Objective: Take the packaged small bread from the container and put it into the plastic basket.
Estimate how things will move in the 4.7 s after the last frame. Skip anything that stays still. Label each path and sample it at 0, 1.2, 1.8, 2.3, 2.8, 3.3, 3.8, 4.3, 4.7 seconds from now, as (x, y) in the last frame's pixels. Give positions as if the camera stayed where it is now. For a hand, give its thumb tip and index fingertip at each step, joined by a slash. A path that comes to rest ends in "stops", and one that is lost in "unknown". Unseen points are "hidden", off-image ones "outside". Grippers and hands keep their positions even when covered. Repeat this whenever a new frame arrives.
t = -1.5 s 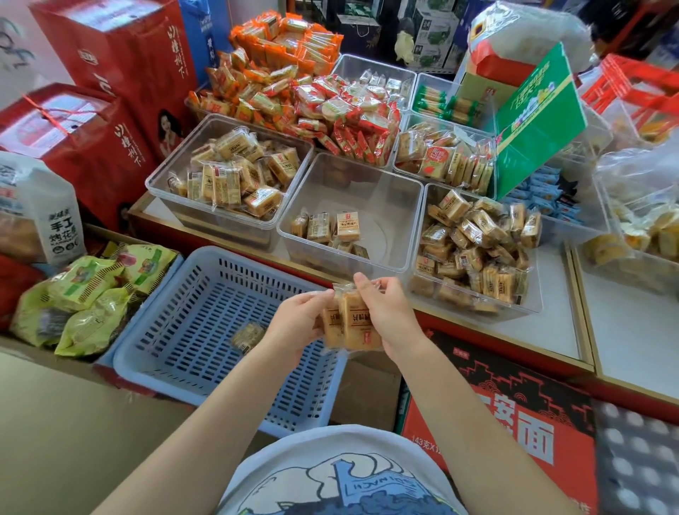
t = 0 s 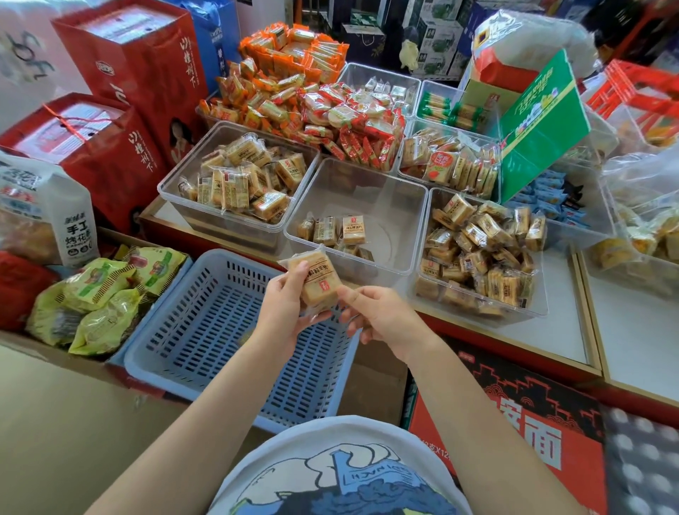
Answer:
small bread packet in clear wrap: (316, 302) (317, 290) (310, 281) (314, 272) (314, 266) (324, 301) (358, 255) hidden hidden
small bread packet in clear wrap: (316, 277) (345, 270) (365, 276) (369, 297) (367, 298) (358, 299) (378, 249) (386, 216) (371, 230)
left hand: (307, 264)/(314, 274) (331, 275)/(325, 269) (322, 261)/(326, 276) (324, 265)/(332, 264) (330, 268)/(323, 259) (347, 277)/(349, 288) (370, 238)/(373, 241) (364, 231)/(353, 211) (361, 235)/(348, 218)
right hand: (338, 287)/(339, 303) (324, 293)/(342, 262) (362, 265)/(347, 267) (345, 280)/(349, 276) (346, 282)/(347, 275) (354, 264)/(345, 280) (378, 235)/(359, 244) (378, 213)/(392, 218) (367, 222)/(372, 227)

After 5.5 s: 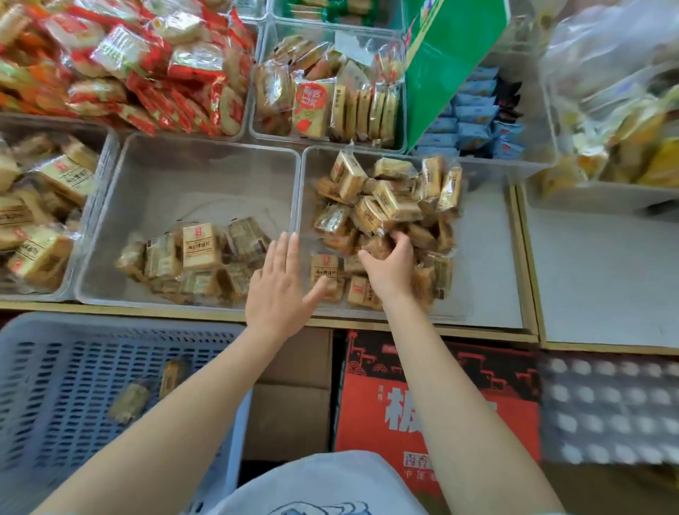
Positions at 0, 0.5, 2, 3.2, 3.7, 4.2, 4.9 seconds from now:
small bread packet in clear wrap: (379, 247) (378, 247) (358, 308) (171, 430) (81, 453) (61, 489) (45, 469)
small bread packet in clear wrap: hidden hidden (416, 278) (224, 415) (136, 452) (124, 487) (147, 448)
left hand: (326, 273)/(290, 231) (324, 272)/(291, 229) (371, 310)/(357, 304) (178, 420)/(190, 395) (74, 435)/(94, 418) (66, 472)/(72, 446) (29, 455)/(71, 426)
right hand: (365, 249)/(392, 232) (361, 253)/(389, 236) (405, 286)/(420, 263) (213, 388)/(216, 389) (127, 407)/(125, 421) (121, 432)/(101, 461) (150, 410)/(138, 417)

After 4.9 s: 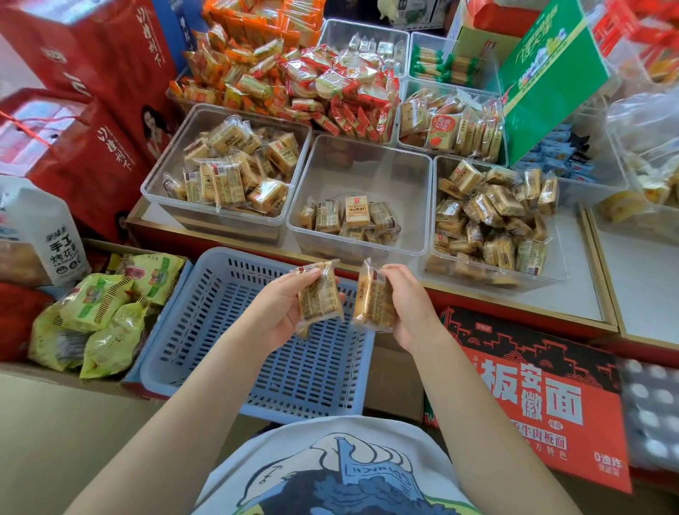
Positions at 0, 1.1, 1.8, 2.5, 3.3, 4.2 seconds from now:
small bread packet in clear wrap: (318, 293) (323, 257) (331, 277) (323, 284) (333, 284) (316, 262)
small bread packet in clear wrap: (375, 297) (367, 313) (359, 290) (350, 287) (358, 293) (330, 247)
left hand: (322, 275)/(331, 273) (322, 255)/(325, 253) (353, 289)/(335, 267) (357, 287)/(339, 268) (359, 297)/(346, 268) (327, 239)/(332, 244)
right hand: (381, 271)/(374, 274) (349, 272)/(349, 279) (369, 257)/(362, 263) (367, 244)/(366, 262) (353, 254)/(350, 258) (354, 263)/(356, 265)

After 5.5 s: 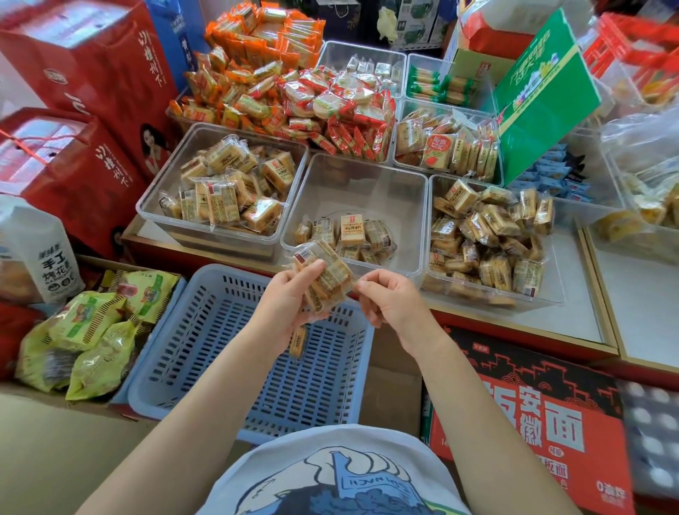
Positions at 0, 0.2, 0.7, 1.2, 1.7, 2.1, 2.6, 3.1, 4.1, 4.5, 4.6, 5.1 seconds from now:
small bread packet in clear wrap: (311, 287) (313, 286) (328, 285) (330, 298) (309, 287) (336, 269) (349, 225) (327, 214) stops
small bread packet in clear wrap: (326, 272) (335, 270) (377, 275) (377, 293) (378, 298) (391, 282) (377, 239) (355, 211) stops
left hand: (321, 261)/(325, 272) (339, 271)/(318, 270) (314, 272)/(329, 272) (333, 276)/(336, 272) (314, 240)/(340, 282) (323, 237)/(361, 255) (352, 226)/(350, 222) (342, 223)/(330, 212) (451, 248)/(420, 222) (453, 243)/(424, 218) (453, 241)/(424, 218) (449, 228)/(421, 222)
right hand: (357, 283)/(355, 288) (339, 287)/(351, 257) (381, 282)/(363, 266) (359, 275)/(358, 257) (364, 272)/(354, 277) (400, 245)/(369, 259) (385, 232)/(379, 230) (370, 212)/(369, 219) (455, 233)/(453, 240) (446, 224)/(453, 229) (449, 225)/(455, 229) (467, 234)/(466, 233)

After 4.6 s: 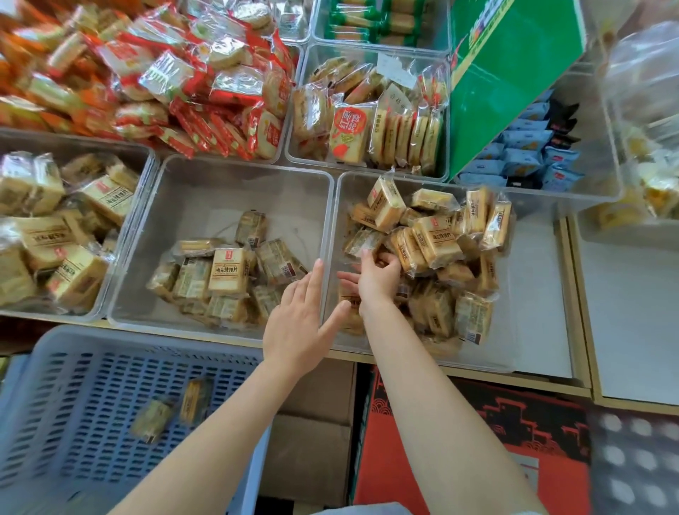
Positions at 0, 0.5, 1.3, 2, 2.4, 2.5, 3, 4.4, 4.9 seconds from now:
small bread packet in clear wrap: (365, 243) (365, 265) (367, 292) (278, 315) (228, 392) (208, 394) (137, 453) (150, 475) (148, 438)
small bread packet in clear wrap: (437, 240) (437, 240) (434, 238) (388, 324) (275, 420) (241, 434) (201, 464) (204, 455) (151, 403)
left hand: (347, 301)/(318, 254) (337, 286)/(317, 258) (378, 295)/(365, 303) (282, 318)/(280, 309) (242, 418)/(241, 376) (227, 421)/(215, 385) (125, 429)/(122, 392) (150, 471)/(161, 426) (94, 398)/(140, 398)
right hand: (366, 250)/(378, 250) (378, 278)/(380, 272) (428, 264)/(419, 270) (407, 307)/(409, 308) (270, 363)/(267, 370) (238, 381)/(233, 388) (179, 415)/(171, 428) (199, 399)/(186, 402) (158, 431)/(163, 436)

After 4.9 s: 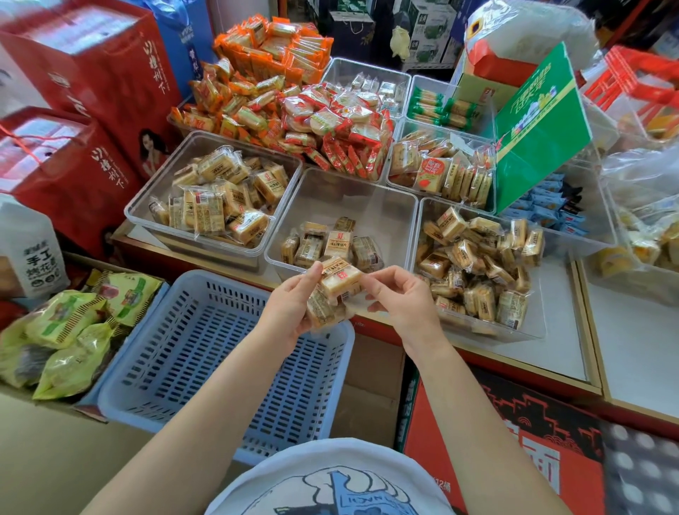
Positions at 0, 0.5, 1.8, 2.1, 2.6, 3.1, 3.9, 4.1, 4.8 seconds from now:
small bread packet in clear wrap: (324, 307) (323, 320) (323, 311) (323, 307) (333, 307) (337, 313) (328, 293) (321, 286) (339, 306)
small bread packet in clear wrap: (339, 278) (347, 316) (347, 313) (381, 314) (375, 333) (380, 339) (384, 338) (369, 350) (369, 349)
left hand: (320, 262)/(329, 277) (350, 284)/(348, 281) (336, 270)/(349, 280) (341, 283)/(333, 251) (356, 295)/(341, 279) (339, 284)/(336, 282) (327, 299)/(319, 279) (317, 289)/(301, 269) (347, 319)/(343, 284)
right hand: (363, 279)/(363, 283) (361, 280)/(358, 293) (358, 276)/(353, 287) (374, 265)/(370, 280) (352, 285)/(356, 286) (360, 285)/(363, 288) (369, 274)/(370, 283) (349, 290)/(349, 293) (353, 293)/(356, 299)

